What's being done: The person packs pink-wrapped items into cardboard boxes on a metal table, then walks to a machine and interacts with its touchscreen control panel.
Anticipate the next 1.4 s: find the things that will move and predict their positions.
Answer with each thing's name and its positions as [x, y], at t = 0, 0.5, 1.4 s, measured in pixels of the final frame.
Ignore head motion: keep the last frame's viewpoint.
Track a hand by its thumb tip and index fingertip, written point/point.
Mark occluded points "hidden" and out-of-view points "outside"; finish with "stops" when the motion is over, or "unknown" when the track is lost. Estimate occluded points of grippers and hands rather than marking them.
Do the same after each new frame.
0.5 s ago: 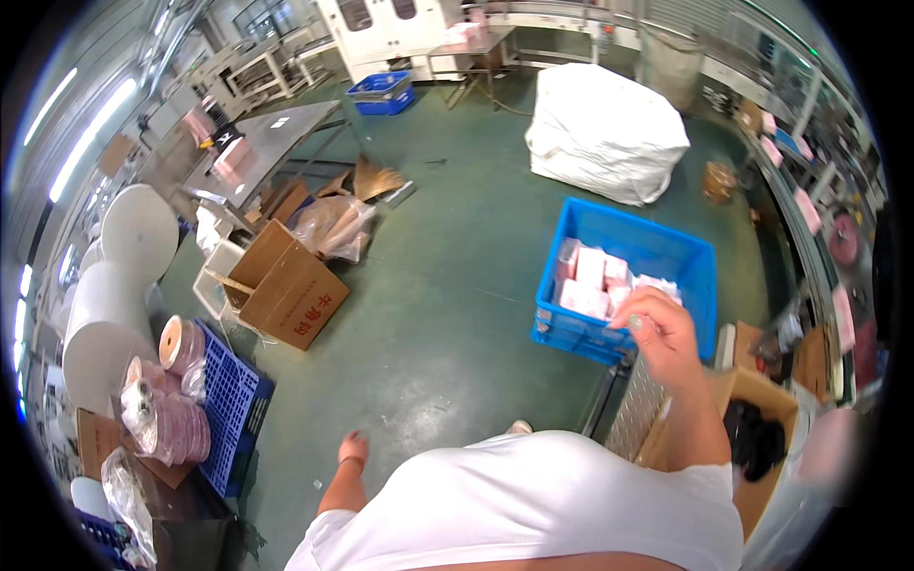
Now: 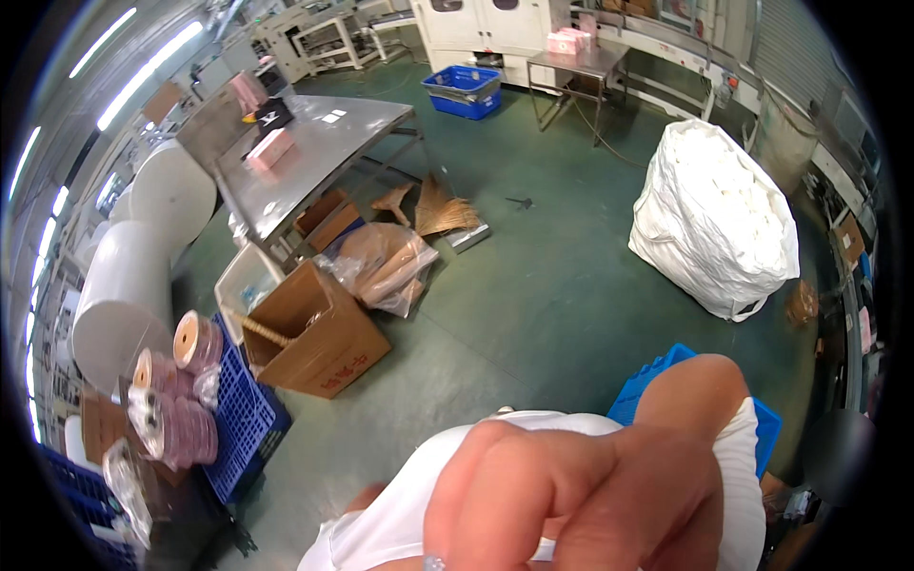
left hand: [403, 456]/[398, 450] [445, 207]/[440, 206] [410, 65]/[408, 66]
right hand: outside [528, 77]/[521, 74] [447, 28]/[449, 29]

